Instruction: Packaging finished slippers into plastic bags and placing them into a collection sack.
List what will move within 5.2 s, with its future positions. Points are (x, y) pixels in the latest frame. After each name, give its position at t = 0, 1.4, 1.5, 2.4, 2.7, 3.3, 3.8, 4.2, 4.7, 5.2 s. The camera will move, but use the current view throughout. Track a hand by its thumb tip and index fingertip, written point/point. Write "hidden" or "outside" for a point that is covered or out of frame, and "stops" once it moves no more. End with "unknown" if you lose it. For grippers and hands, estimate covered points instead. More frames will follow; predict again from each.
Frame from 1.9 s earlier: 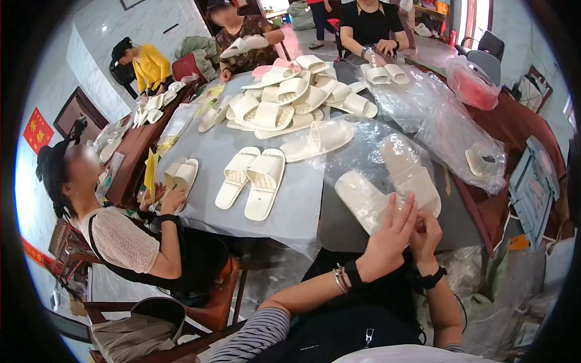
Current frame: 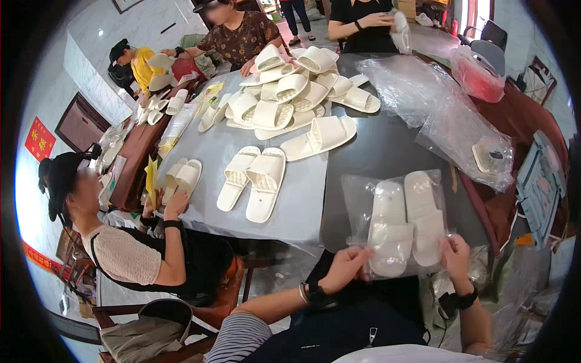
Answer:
bagged pair of white slippers: (405, 223) (505, 317) (499, 315) (466, 271) (470, 265) (470, 265) hidden hidden hidden hidden
clear plastic bag: hidden hidden hidden hidden hidden (428, 132) (380, 189) (378, 182) (387, 179) (398, 181)
green woven sack: (468, 286) (452, 281) (447, 281) (458, 275) (456, 286) stops
left hand: (369, 250)/(370, 262) (425, 326)/(445, 309) (420, 328)/(441, 310) (433, 330)/(443, 322) (461, 155)/(455, 124) (381, 122)/(380, 123) (333, 189)/(312, 165) (369, 251)/(372, 233) (368, 227)/(367, 224) (367, 248)/(367, 234)
right hand: (442, 241)/(444, 245) (496, 354)/(500, 346) (489, 352)/(495, 344) (472, 290)/(471, 286) (504, 264)/(521, 249) (471, 153)/(487, 138) (440, 213)/(424, 196) (427, 204)/(426, 199) (341, 196)/(328, 177) (250, 174)/(242, 168)

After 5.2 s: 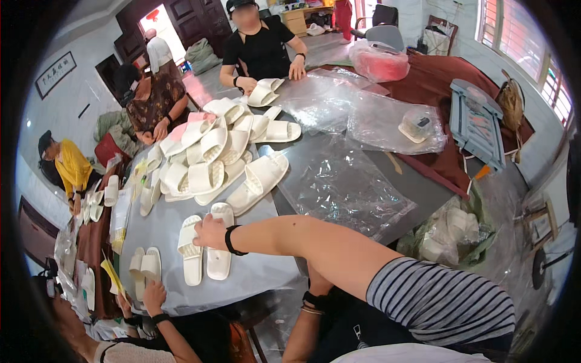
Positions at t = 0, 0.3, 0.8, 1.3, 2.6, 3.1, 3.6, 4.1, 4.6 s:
pair of white slippers: (206, 243) (208, 243) (191, 254) (415, 158) (398, 215) (402, 237) (386, 217) (360, 219) (359, 213)
clear plastic bag: (347, 189) (347, 189) (332, 188) (335, 186) (325, 181) (333, 180) (330, 190) (325, 202) (322, 199)
left hand: (347, 260)/(341, 248) (343, 260)/(337, 247) (333, 249)/(331, 245) (330, 245)/(333, 240) (329, 231)/(317, 199) (343, 236)/(348, 207) (346, 242)/(354, 217) (364, 245)/(361, 219) (364, 243)/(362, 214)
right hand: (207, 240)/(197, 237) (205, 243)/(200, 238) (202, 236)/(195, 236) (419, 156)/(426, 146) (414, 199)/(407, 188) (423, 213)/(420, 202) (399, 198)/(401, 189) (391, 229)/(378, 208) (385, 231)/(373, 203)

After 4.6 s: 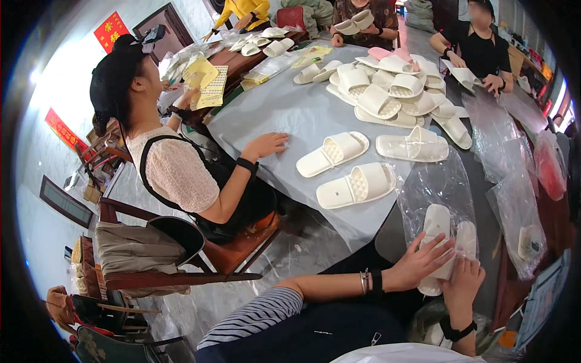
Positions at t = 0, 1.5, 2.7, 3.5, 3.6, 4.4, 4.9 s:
pair of white slippers: (448, 247) hidden hidden (427, 246) (438, 266) (454, 353) (443, 340)
clear plastic bag: (438, 209) (435, 215) (433, 206) (421, 264) (428, 285) (459, 350) (447, 331)
left hand: (426, 269)/(453, 249) (434, 275)/(440, 265) (436, 265)/(442, 255) outside/(441, 362) outside outside/(389, 362) (377, 356)/outside
right hand: (442, 280)/(461, 253) (360, 211)/(355, 186) (402, 263)/(413, 215) (439, 295)/(462, 277) (446, 316)/(466, 300) outside (415, 344)/(424, 342)

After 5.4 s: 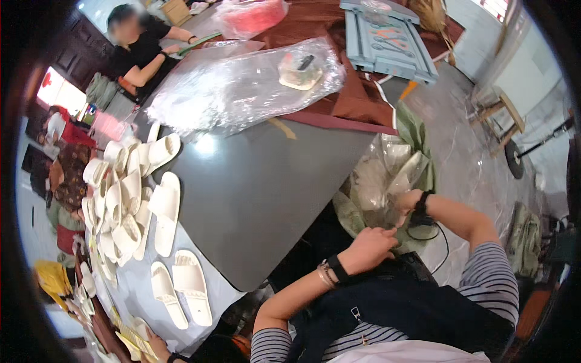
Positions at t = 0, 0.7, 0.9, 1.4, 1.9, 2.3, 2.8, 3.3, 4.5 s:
pair of white slippers: (392, 168) (400, 179) stops
clear plastic bag: (389, 174) (399, 181) stops
pair of white slippers: (182, 289) (182, 289) (182, 289) (182, 289) (182, 289) (182, 289) (187, 280) (191, 286) (240, 207)
clear plastic bag: hidden (256, 79) (256, 79) (249, 165) (250, 213) (251, 189) (258, 198) (268, 211) (237, 195)
green woven sack: (386, 181) (400, 200) stops
small clear plastic box: (300, 70) (314, 64) (316, 61) (337, 57) stops
left hand: (387, 256)/(394, 243) (255, 97)/(234, 98) (246, 99)/(233, 97) (184, 217)/(172, 207) (287, 244)/(253, 227) (313, 232)/(289, 211) (287, 233)/(280, 216) (288, 239)/(281, 219) (272, 239)/(265, 213)
right hand: (399, 226)/(405, 212) (307, 71)/(313, 51) (310, 66)/(314, 43) (301, 92)/(294, 67) (296, 151)/(280, 119) (307, 186)/(296, 178) (190, 260)/(186, 260) (188, 265)/(185, 263) (287, 147)/(278, 146)

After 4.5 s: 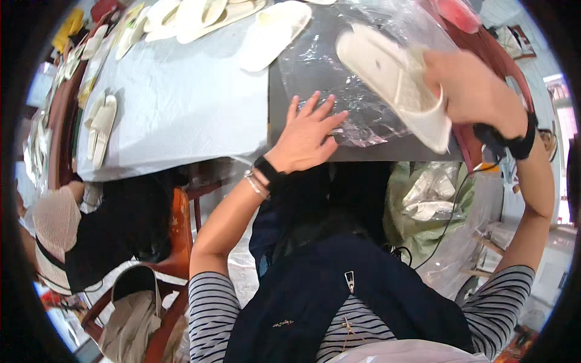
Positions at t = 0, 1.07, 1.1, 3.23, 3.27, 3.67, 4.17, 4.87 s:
pair of white slippers: (399, 86) (383, 111) (377, 107) (381, 112) (380, 117) (375, 130) (430, 170) (409, 203)
clear plastic bag: (340, 77) (361, 65) (357, 67) (372, 110) (371, 114) (371, 132) (424, 172) (409, 203)
left hand: (329, 138)/(344, 112) (349, 135)/(381, 104) (353, 139)/(386, 108) (327, 156)/(329, 167) (321, 151)/(325, 166) (342, 169)/(345, 182) (417, 219)/(411, 231) (385, 234)/(390, 236)
right hand: (445, 95)/(443, 88) (407, 127)/(405, 120) (401, 120)/(397, 113) (422, 141)/(423, 143) (418, 136)/(420, 141) (439, 160)/(441, 153) (449, 195)/(434, 186) (409, 204)/(410, 193)

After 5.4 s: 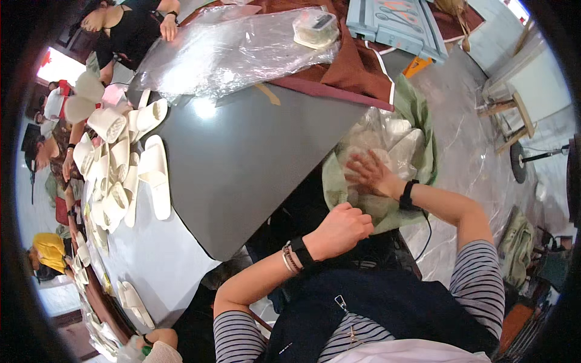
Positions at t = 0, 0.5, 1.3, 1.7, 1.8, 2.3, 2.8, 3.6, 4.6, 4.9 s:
clear plastic bag: hidden (219, 63) (214, 104) (186, 159) (187, 177) (177, 244) (156, 264) (150, 268) (147, 287) (156, 266)
white slipper: (155, 175) (155, 175) (155, 175) (155, 175) (155, 175) (155, 175) (162, 177) (248, 188) (222, 194) (235, 209)
white slipper: hidden hidden hidden hidden hidden hidden (152, 194) (171, 184) (181, 191) (156, 224)
green woven sack: (381, 159) (374, 181) stops
left hand: (355, 232)/(358, 231) (306, 189)/(303, 165) (212, 124)/(220, 123) (168, 200)/(173, 193) (166, 221)/(170, 214) (170, 263)/(147, 280) (222, 257)/(197, 248) (206, 271)/(192, 264) (192, 290)/(169, 271) (201, 267)/(175, 239)
right hand: (359, 192)/(344, 173) (280, 102)/(276, 92) (265, 125)/(251, 99) (288, 94)/(286, 59) (288, 93)/(280, 58) (253, 208)/(235, 203) (154, 166)/(139, 155) (240, 168)/(215, 160) (234, 190)/(219, 167) (274, 213)/(244, 186)

